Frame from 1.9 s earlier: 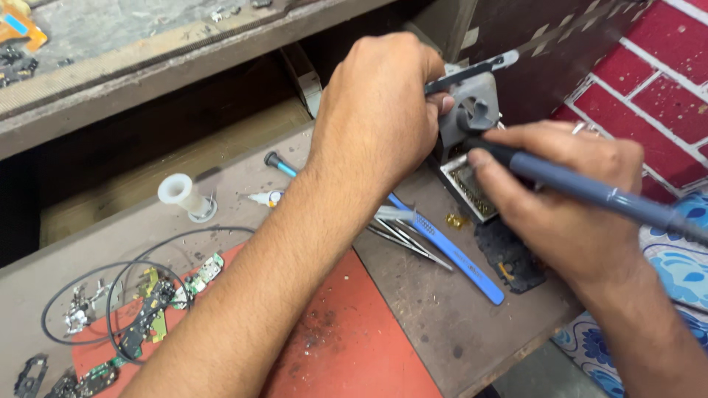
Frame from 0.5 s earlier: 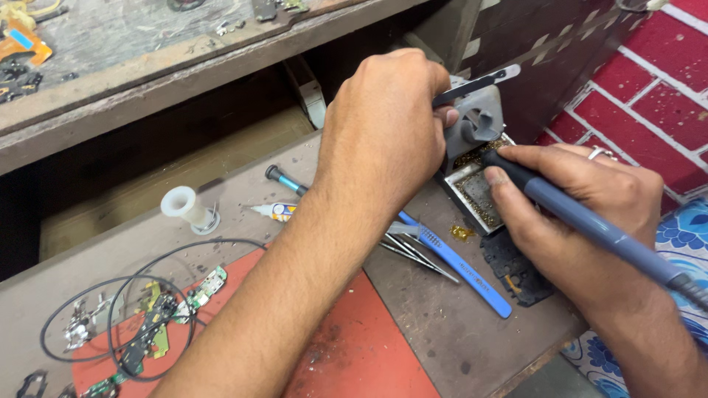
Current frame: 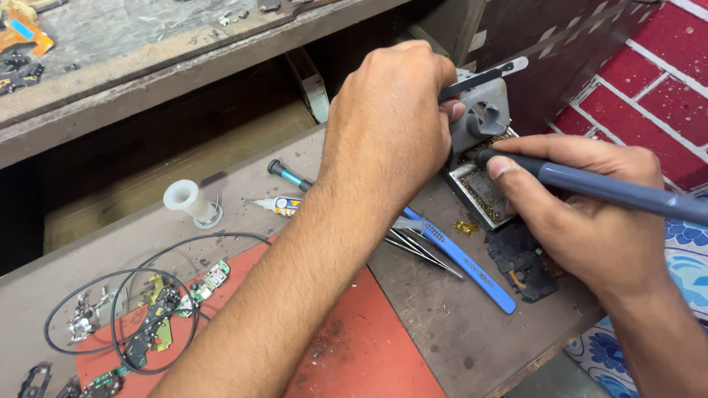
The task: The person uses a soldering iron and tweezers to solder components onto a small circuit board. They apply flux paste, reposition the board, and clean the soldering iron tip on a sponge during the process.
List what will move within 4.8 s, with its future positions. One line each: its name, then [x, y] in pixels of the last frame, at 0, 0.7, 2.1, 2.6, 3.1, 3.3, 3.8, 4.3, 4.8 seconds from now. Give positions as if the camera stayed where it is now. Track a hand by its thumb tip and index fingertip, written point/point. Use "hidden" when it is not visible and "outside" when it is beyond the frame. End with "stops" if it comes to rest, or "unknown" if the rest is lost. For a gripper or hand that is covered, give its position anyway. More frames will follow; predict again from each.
blue-handled soldering iron: [581, 182] [573, 183] [585, 189] [566, 210] [461, 222] [448, 228] stops
black tweezers: [467, 84] [462, 86] [462, 89] [319, 73] [141, 201] [152, 217] [142, 216] [218, 271] [236, 269]
white solder wire spool: [193, 203] [193, 203] [193, 203] [193, 203] [193, 203] [187, 214] [168, 191] [246, 253] [256, 252]
left hand: [458, 103]/[447, 89] [451, 107]/[439, 96] [450, 108]/[440, 94] [328, 95]/[320, 78] [186, 242]/[134, 173] [190, 230]/[156, 191] [155, 213]/[145, 169] [229, 279]/[228, 233] [231, 283]/[231, 238]
right hand: [499, 165]/[506, 141] [502, 151]/[510, 133] [524, 179]/[523, 166] [596, 201]/[545, 197] [447, 217]/[414, 213] [431, 220]/[399, 218] [428, 236]/[403, 219] [429, 228]/[406, 225] [425, 232]/[403, 226]

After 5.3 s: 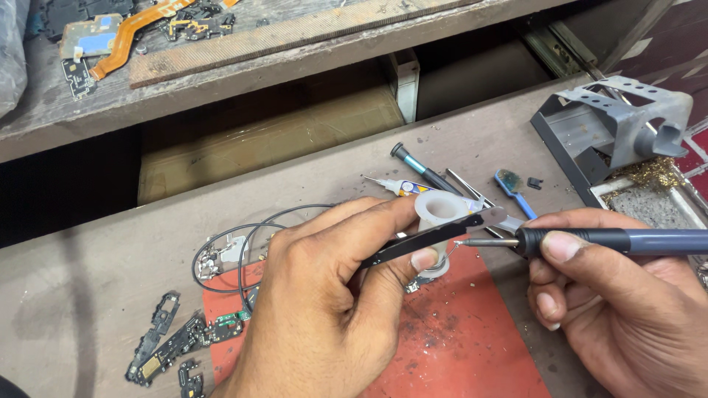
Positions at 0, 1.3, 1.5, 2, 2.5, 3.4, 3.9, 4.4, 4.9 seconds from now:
blue-handled soldering iron: [608, 242] [609, 250] [612, 252] [619, 259] [605, 288] [581, 322] [573, 327] stops
black tweezers: [416, 241] [330, 197] [331, 193] [396, 213] [394, 247] [391, 247] stops
white solder wire spool: [437, 228] [337, 182] [333, 178] stops
left hand: [417, 250]/[421, 206] [334, 205]/[329, 160] [348, 206]/[334, 123] [408, 240]/[414, 214] [412, 271]/[409, 252] [406, 269]/[396, 260] [405, 266]/[393, 262] stops
right hand: [570, 245]/[539, 234] [565, 251]/[540, 235] [567, 251]/[539, 232] [574, 260]/[547, 237] [539, 291]/[527, 261] [513, 319]/[513, 282] stops

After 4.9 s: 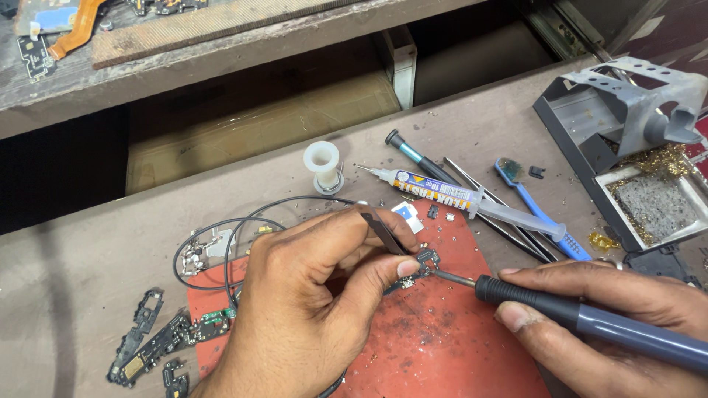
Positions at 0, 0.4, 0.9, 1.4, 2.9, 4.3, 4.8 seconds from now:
blue-handled soldering iron: [581, 318] [579, 318] [577, 317] [577, 317] [578, 314] [614, 302] [632, 281]
black tweezers: [388, 238] [388, 238] [392, 240] [398, 243] [406, 247] [367, 198] [372, 331]
dark circuit board with black cable: [410, 275] [410, 275] [412, 275] [421, 263] [428, 260] [426, 281] [426, 281]
left hand: [408, 261]/[392, 258] [406, 262]/[395, 256] [405, 263]/[395, 258] [408, 267]/[412, 238] [412, 269]/[415, 243] [393, 228]/[398, 194] [347, 365]/[397, 331]
right hand: [518, 318]/[520, 280] [516, 320]/[517, 280] [515, 318]/[516, 280] [512, 318]/[515, 281] [516, 318]/[515, 279] [554, 294]/[541, 247] [588, 290]/[570, 241]

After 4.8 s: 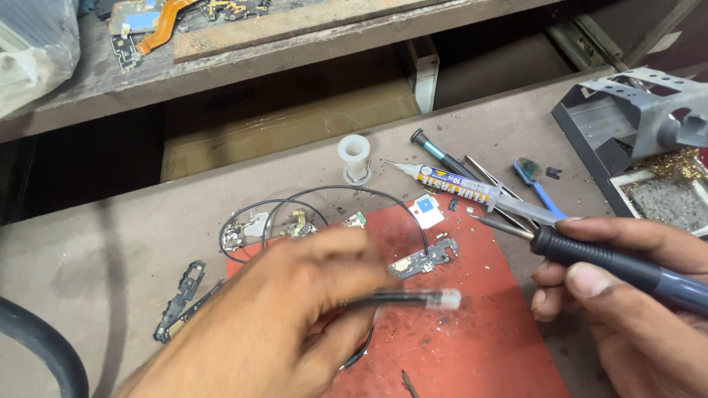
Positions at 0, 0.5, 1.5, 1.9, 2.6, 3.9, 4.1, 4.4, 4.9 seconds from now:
blue-handled soldering iron: [631, 271] [652, 259] [667, 257] [667, 255] [673, 259] [654, 261] [650, 260] [645, 262] [643, 262]
black tweezers: [382, 300] [298, 284] [353, 232] [426, 285] [439, 295] [359, 260] [424, 267] [378, 264] [370, 261]
green circuit board with USB ports: [352, 223] [352, 223] [356, 222] [429, 254] [436, 233] [370, 240] [421, 250] [404, 252] [405, 258]
left hand: [359, 328]/[405, 300] [253, 299]/[274, 283] [330, 248]/[324, 233] [398, 293]/[403, 247] [393, 278]/[413, 227] [325, 281]/[360, 231] [374, 273]/[405, 248] [359, 278]/[375, 240] [389, 284]/[370, 233]
right hand: [588, 278]/[573, 233] [632, 263]/[616, 226] [638, 254]/[606, 210] [644, 251]/[607, 210] [650, 256]/[610, 215] [618, 254]/[584, 213] [612, 255]/[577, 214] [611, 258]/[575, 216] [605, 257]/[573, 216]

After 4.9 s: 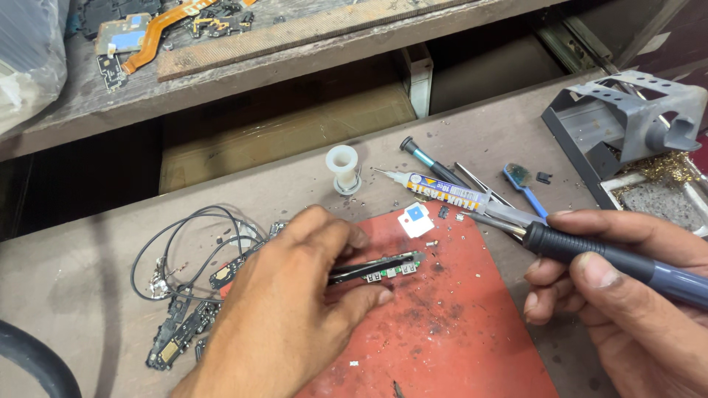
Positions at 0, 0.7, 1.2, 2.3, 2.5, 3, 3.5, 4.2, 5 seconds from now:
blue-handled soldering iron: [631, 266] [628, 265] [636, 267] [610, 231] [594, 242] [565, 265] [552, 270] [535, 268] [539, 273]
black tweezers: [360, 271] [373, 274] [422, 244] [384, 248] [377, 259] [340, 199] [348, 208] stops
green circuit board with USB ports: [392, 269] [399, 259] hidden [400, 255] [384, 257] [375, 265] [375, 265] [375, 265] [374, 271]
left hand: [379, 294]/[359, 243] [384, 301]/[366, 263] [396, 266]/[389, 228] [380, 268]/[352, 246] [370, 278]/[350, 245] [337, 236]/[356, 206] [377, 238]/[380, 214] [371, 236]/[367, 228] [369, 235]/[364, 233]
right hand: [593, 262]/[561, 221] [590, 260]/[560, 221] [601, 263]/[568, 221] [578, 232]/[544, 197] [556, 244]/[527, 209] [512, 263]/[493, 233] [498, 266]/[481, 236] [475, 275]/[471, 252] [480, 278]/[475, 256]

